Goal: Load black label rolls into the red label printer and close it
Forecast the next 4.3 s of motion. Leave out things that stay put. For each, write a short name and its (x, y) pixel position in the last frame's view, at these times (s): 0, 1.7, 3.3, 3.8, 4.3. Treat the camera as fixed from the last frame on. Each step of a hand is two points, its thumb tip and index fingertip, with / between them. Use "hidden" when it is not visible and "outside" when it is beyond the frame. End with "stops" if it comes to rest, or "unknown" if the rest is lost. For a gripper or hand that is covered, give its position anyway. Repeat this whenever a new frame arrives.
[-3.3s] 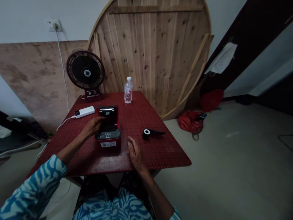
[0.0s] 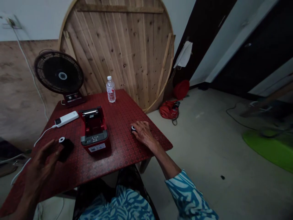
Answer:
left hand: (61, 151)/(57, 141) (90, 132)/(90, 130) (92, 132)/(94, 130) unknown
right hand: (133, 131)/(129, 127) (129, 147)/(124, 143) stops

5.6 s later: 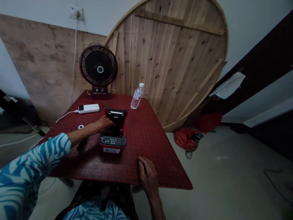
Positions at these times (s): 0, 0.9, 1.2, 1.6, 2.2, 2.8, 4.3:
left hand: (111, 132)/(114, 129) (111, 130)/(116, 126) (112, 130)/(117, 127) (112, 131)/(116, 130) (111, 132)/(114, 131) (109, 130)/(114, 131) (105, 147)/(106, 131)
right hand: (141, 162)/(137, 157) (142, 162)/(138, 158) (142, 163)/(138, 157) (143, 162)/(139, 157) (142, 162)/(139, 158) (141, 162)/(138, 157) (129, 137)/(123, 134)

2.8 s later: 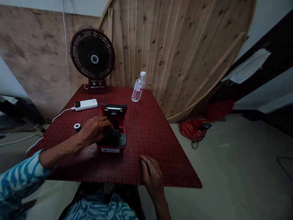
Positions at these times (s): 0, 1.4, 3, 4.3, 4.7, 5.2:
black label roll with white core: hidden hidden hidden (118, 125) (139, 153) (156, 143)
left hand: (106, 130)/(112, 130) (103, 148)/(103, 131) unknown
right hand: (144, 162)/(140, 157) (129, 137)/(122, 134) (134, 132)/(128, 129) (136, 131)/(130, 129) (136, 148)/(136, 138) (155, 138)/(155, 134)

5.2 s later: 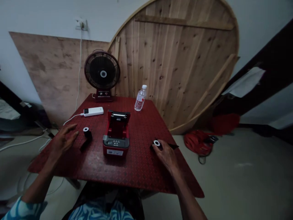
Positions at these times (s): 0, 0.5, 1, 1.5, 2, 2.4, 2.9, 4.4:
black label roll with white core: (87, 133) (87, 133) (94, 144) (113, 157) (114, 159) (112, 158) (113, 167) (112, 166)
left hand: (80, 132)/(79, 126) (90, 135)/(87, 129) (92, 141)/(93, 133) (105, 154)/(108, 145) (110, 160)/(117, 151) (108, 160)/(115, 147) (105, 168)/(114, 156) (109, 171)/(110, 166)
right hand: (156, 143)/(156, 141) (160, 157)/(163, 152) (135, 163)/(133, 155) (121, 162)/(118, 152) (119, 161)/(117, 151) (126, 161)/(122, 149) (122, 165)/(120, 159) (117, 175)/(116, 168)

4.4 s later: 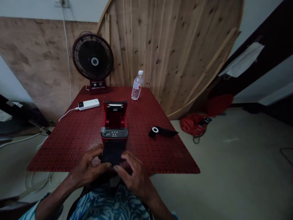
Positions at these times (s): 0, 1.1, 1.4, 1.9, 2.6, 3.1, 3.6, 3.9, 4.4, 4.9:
left hand: (109, 163)/(111, 158) (113, 125)/(111, 125) (112, 125)/(113, 123) (114, 121)/(113, 120) (111, 143)/(115, 140) (107, 141)/(111, 136) (104, 123)/(102, 114) (104, 126)/(104, 118) (105, 128)/(105, 117) (106, 130)/(107, 118)
right hand: (118, 166)/(117, 159) (141, 153)/(136, 149) (141, 153)/(135, 149) (141, 153)/(135, 150) (129, 114)/(128, 108) (129, 122)/(124, 123) (131, 124)/(124, 124) (131, 125)/(126, 119) stops

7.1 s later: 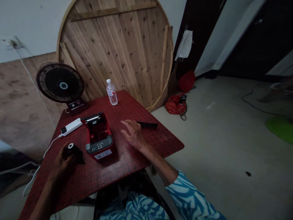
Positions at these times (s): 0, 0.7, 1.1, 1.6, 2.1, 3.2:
black label roll with white core: hidden (122, 143) (104, 156) (99, 136) (101, 137) hidden
right hand: (120, 132)/(117, 125) (124, 144)/(120, 140) (104, 160)/(100, 151) (133, 142)/(129, 139) (133, 143)/(130, 141) (104, 113)/(101, 112)

